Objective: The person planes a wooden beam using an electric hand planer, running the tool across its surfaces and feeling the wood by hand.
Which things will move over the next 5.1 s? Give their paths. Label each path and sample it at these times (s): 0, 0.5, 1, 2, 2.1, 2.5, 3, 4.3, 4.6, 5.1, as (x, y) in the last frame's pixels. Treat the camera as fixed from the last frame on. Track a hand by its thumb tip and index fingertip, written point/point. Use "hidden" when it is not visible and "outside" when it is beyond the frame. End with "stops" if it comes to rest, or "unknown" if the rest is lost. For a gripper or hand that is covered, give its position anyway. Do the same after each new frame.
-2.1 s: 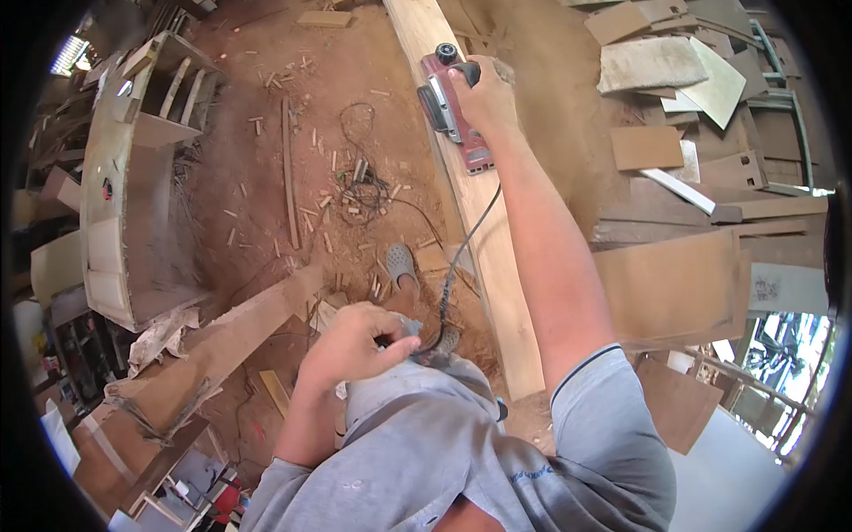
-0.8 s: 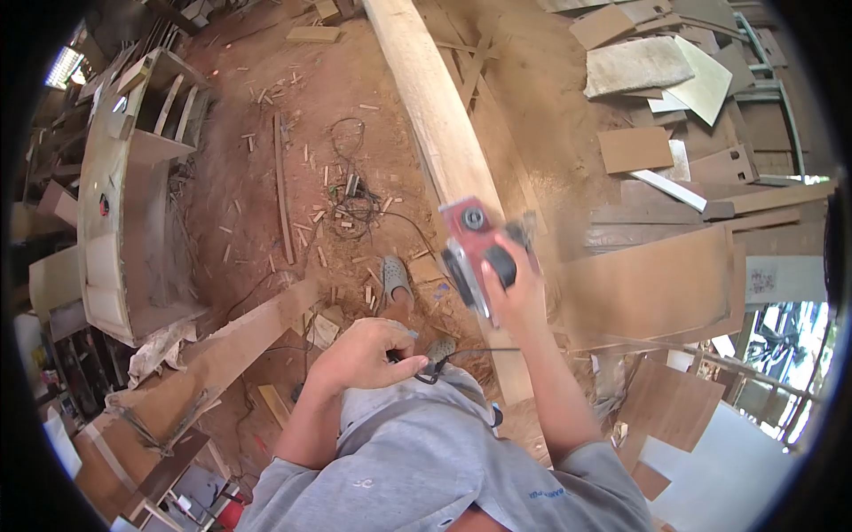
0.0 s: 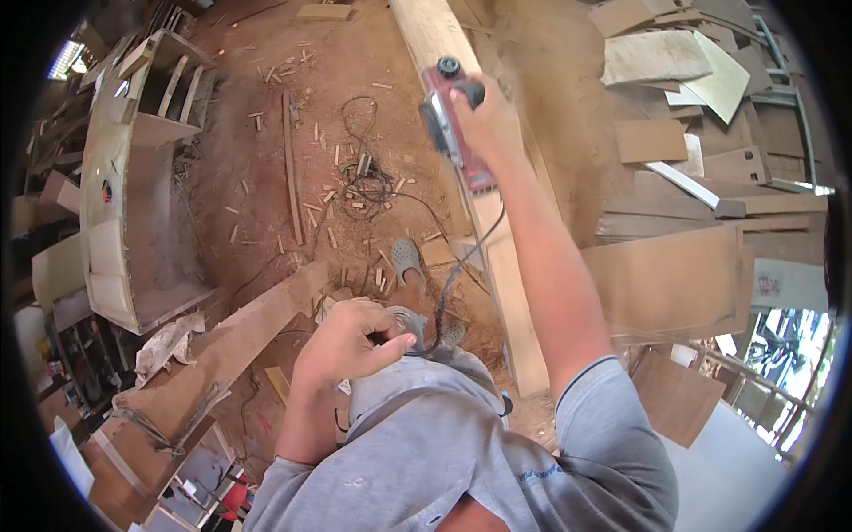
red electric hand planer: (457, 122) (540, 394) (549, 383) (507, 207) (527, 265) (562, 416) (566, 337) outside outside (626, 353)
black power cord: (450, 279) (514, 452) (518, 435) (490, 342) (498, 377) (533, 450) (522, 389) (427, 157) (417, 175) (488, 380)
left hand: (412, 342)/(384, 347) (488, 435)/(467, 432) (494, 420)/(474, 415) (444, 384)/(421, 383) (455, 396)/(433, 393) (505, 429)/(486, 423) (488, 372)/(466, 368) (396, 243)/(375, 255) (384, 261)/(368, 273) (454, 374)/(442, 357)
right hand: (455, 94)/(473, 79) (536, 412)/(555, 392) (545, 406)/(565, 383) (512, 193)/(526, 168) (536, 266)/(549, 238) (561, 434)/(577, 417) (563, 359)/(580, 332) outside outside (642, 380)/(627, 382)

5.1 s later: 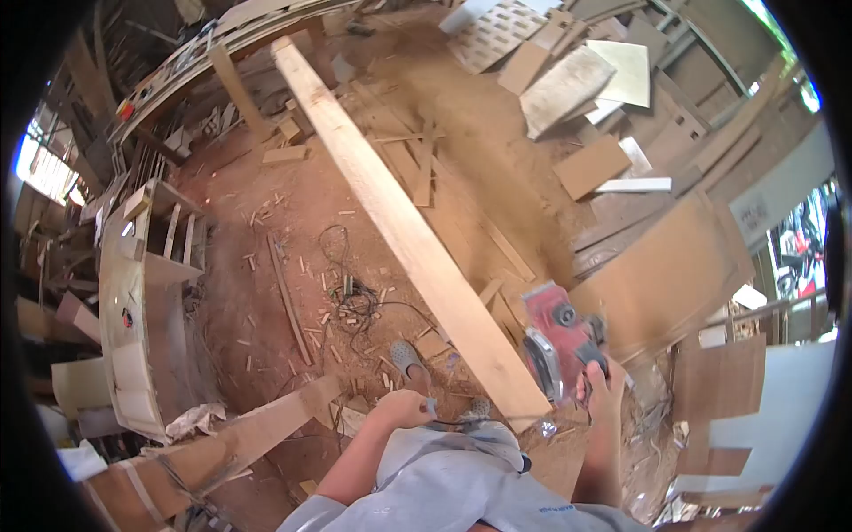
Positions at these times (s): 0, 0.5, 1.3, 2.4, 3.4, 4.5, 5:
red electric hand planer: (564, 343) (635, 446) (631, 436) (625, 454) (566, 438) (527, 380) (495, 330)
long pale wooden beam: (406, 233) (435, 276) outside outside (387, 242) stops
black power cord: (473, 422) (588, 481) (544, 482) (561, 487) (510, 446) (471, 440) (409, 382)
left hand: (436, 421)/(425, 412) (510, 405)/(511, 401) outside outside/(549, 522) (490, 440)/(491, 425) (428, 432)/(428, 427) (308, 324)/(308, 325)
right hand: (591, 360)/(584, 370) (648, 460)/(639, 466) (652, 439)/(638, 446) (647, 455)/(633, 465) (578, 449)/(573, 457) (541, 384)/(537, 389) (512, 329)/(511, 338)

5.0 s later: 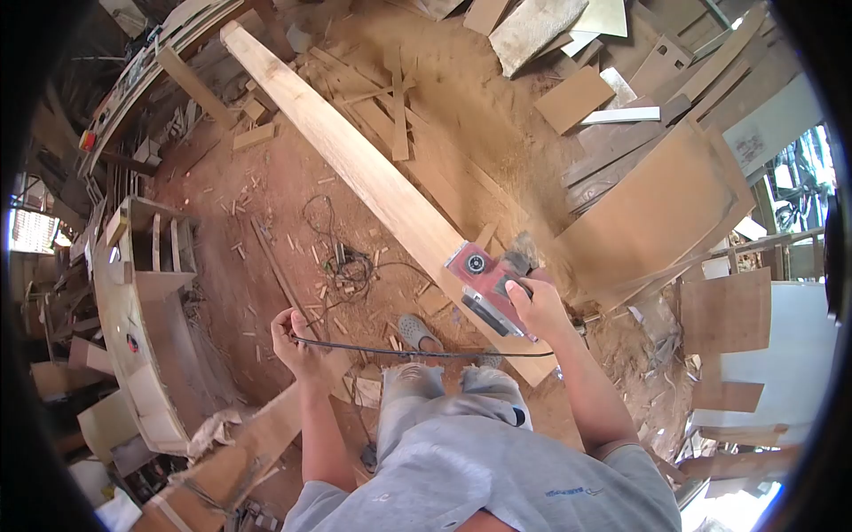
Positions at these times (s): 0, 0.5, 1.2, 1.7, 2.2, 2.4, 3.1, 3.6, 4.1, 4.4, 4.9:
red electric hand planer: (493, 286) (446, 239) (382, 160) (338, 118) (309, 89) (295, 80) (274, 58) (263, 44) (245, 34) (239, 29) (231, 24)
black power cord: (410, 354) (367, 300) (303, 180) (263, 157) (248, 123) (237, 102) (237, 82) (242, 78) (231, 70) (225, 63) (221, 66)
left hand: (294, 312)/(296, 313) (239, 240)/(247, 239) (233, 117)/(244, 120) (203, 104)/(233, 104) (212, 86)/(240, 91) (216, 76)/(240, 80) (235, 73)/(235, 68) (233, 67)/(234, 72) (232, 64)/(231, 66) (225, 60)/(225, 63) (219, 65)/(222, 66)
right hand: (510, 284)/(511, 293) (458, 232)/(464, 243) (385, 159)/(398, 177) (336, 112)/(351, 129) (308, 84)/(320, 98) (297, 74)/(307, 85) (273, 54)/(284, 63) (260, 41)/(268, 50) (244, 30)/(249, 37) (238, 26)/(244, 32) (231, 20)/(236, 26)

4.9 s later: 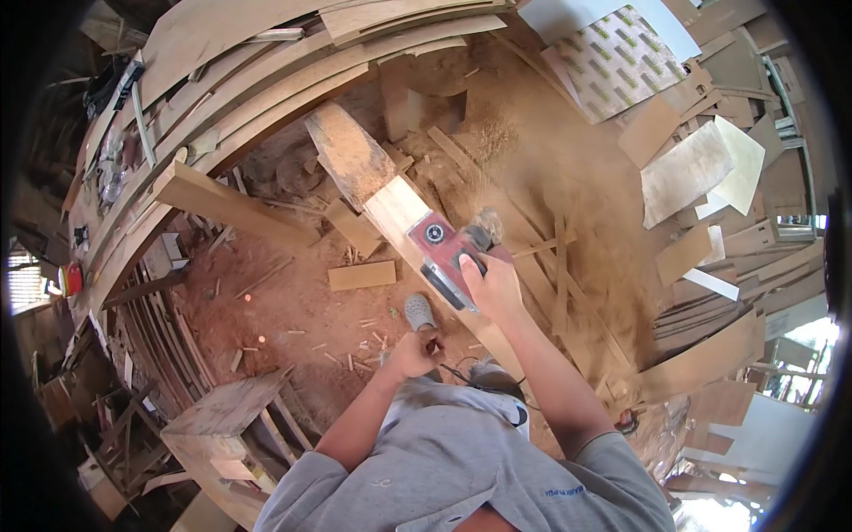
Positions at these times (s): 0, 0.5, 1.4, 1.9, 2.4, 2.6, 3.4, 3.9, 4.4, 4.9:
red electric hand planer: (453, 258) (410, 214) (493, 266) (647, 417) (631, 504) (624, 523) (642, 512) (660, 504) (656, 509) (646, 517)
black power cord: (463, 378) (461, 375) (480, 407) (555, 439) (549, 490) (553, 502) (596, 509) (616, 504) (622, 510) (618, 526)
left hand: (442, 356)/(439, 349) (434, 350)/(430, 347) (428, 397)/(419, 394) (505, 430)/(492, 428) (540, 453)/(536, 449) (553, 464)/(552, 459) (602, 484)/(615, 466) (617, 486)/(627, 471) (617, 499)/(622, 491) (609, 519)/(604, 513)
right hand: (463, 259)/(469, 270) (415, 203)/(424, 220) (506, 298)/(511, 280) (645, 437)/(646, 432) (630, 516)/(624, 517) outside (639, 521)/(637, 520) (659, 509)/(659, 507) (661, 510)/(657, 513) (649, 521)/(648, 519)

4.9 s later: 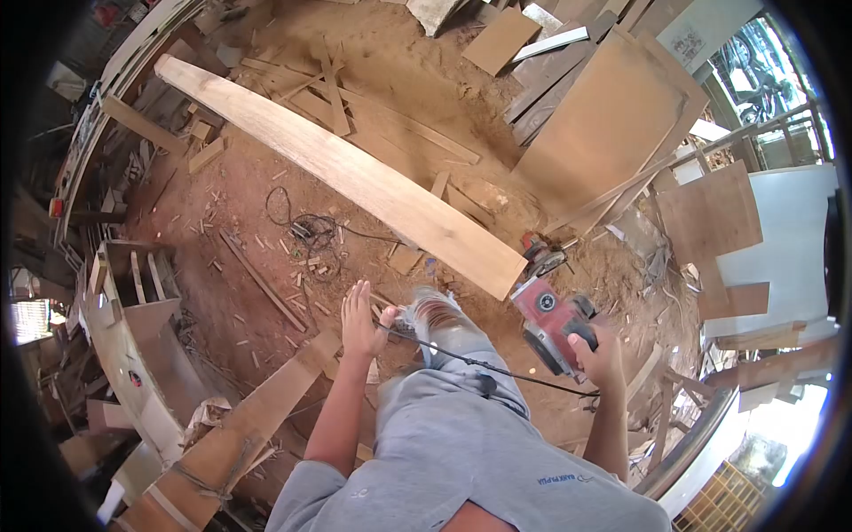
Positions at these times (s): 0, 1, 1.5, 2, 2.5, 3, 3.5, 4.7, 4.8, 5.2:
red electric hand planer: (555, 327) (539, 281) (527, 299) (499, 279) (456, 250) (406, 211) (351, 176) (262, 112) (256, 107) (234, 96)
black power cord: (473, 362) (471, 339) (456, 335) (437, 326) (408, 299) (357, 273) (314, 249) (223, 158) (218, 155) (205, 140)
left hand: (393, 308)/(365, 282) (363, 301)/(345, 287) (365, 288)/(347, 266) (331, 285)/(319, 264) (314, 257)/(306, 232) (287, 226)/(287, 200) (252, 209)/(255, 195) (198, 128)/(206, 129) (195, 125)/(203, 126) (186, 110)/(192, 113)
right hand: (572, 338)/(574, 338) (551, 297)/(559, 297) (538, 317)/(548, 312) (510, 297)/(522, 293) (463, 265)/(481, 265) (407, 222)/(427, 223) (352, 181)/(373, 186) (255, 119)/(277, 120) (247, 114)/(269, 115) (224, 99)/(243, 101)

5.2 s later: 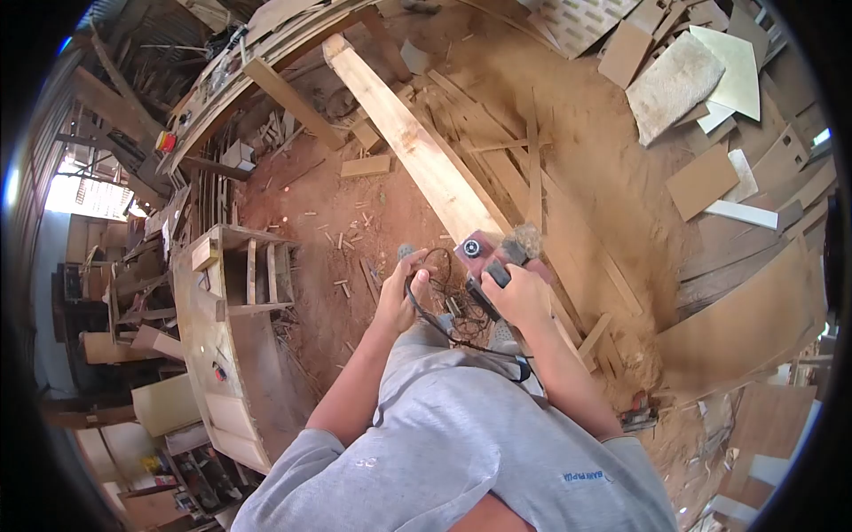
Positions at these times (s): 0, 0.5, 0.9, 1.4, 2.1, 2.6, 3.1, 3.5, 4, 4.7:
red electric hand planer: (495, 270) (455, 208) (428, 176) (401, 142) (365, 104) (346, 81) (338, 68) (330, 58) (323, 52) (341, 30)
black power cord: (453, 340) (406, 230) (379, 187) (383, 198) (382, 178) (368, 149) (355, 126) (356, 116) (359, 106) (364, 100)
left hand: (425, 272)/(423, 254) (402, 182)/(408, 175) (380, 155)/(384, 150) (370, 181)/(377, 175) (384, 154)/(380, 156) (375, 117)/(371, 125) (361, 93)/(355, 101) (360, 91)/(356, 99) (360, 91)/(355, 99) (349, 111)/(348, 118)
right hand: (485, 277)/(504, 279) (453, 219)/(471, 226) (428, 183)/(446, 186) (401, 148)/(415, 152) (364, 102)/(378, 108) (346, 74)/(358, 79) (335, 61)/(349, 66) (326, 51)/(338, 55) (317, 41)/(330, 45) (348, 25)/(353, 30)

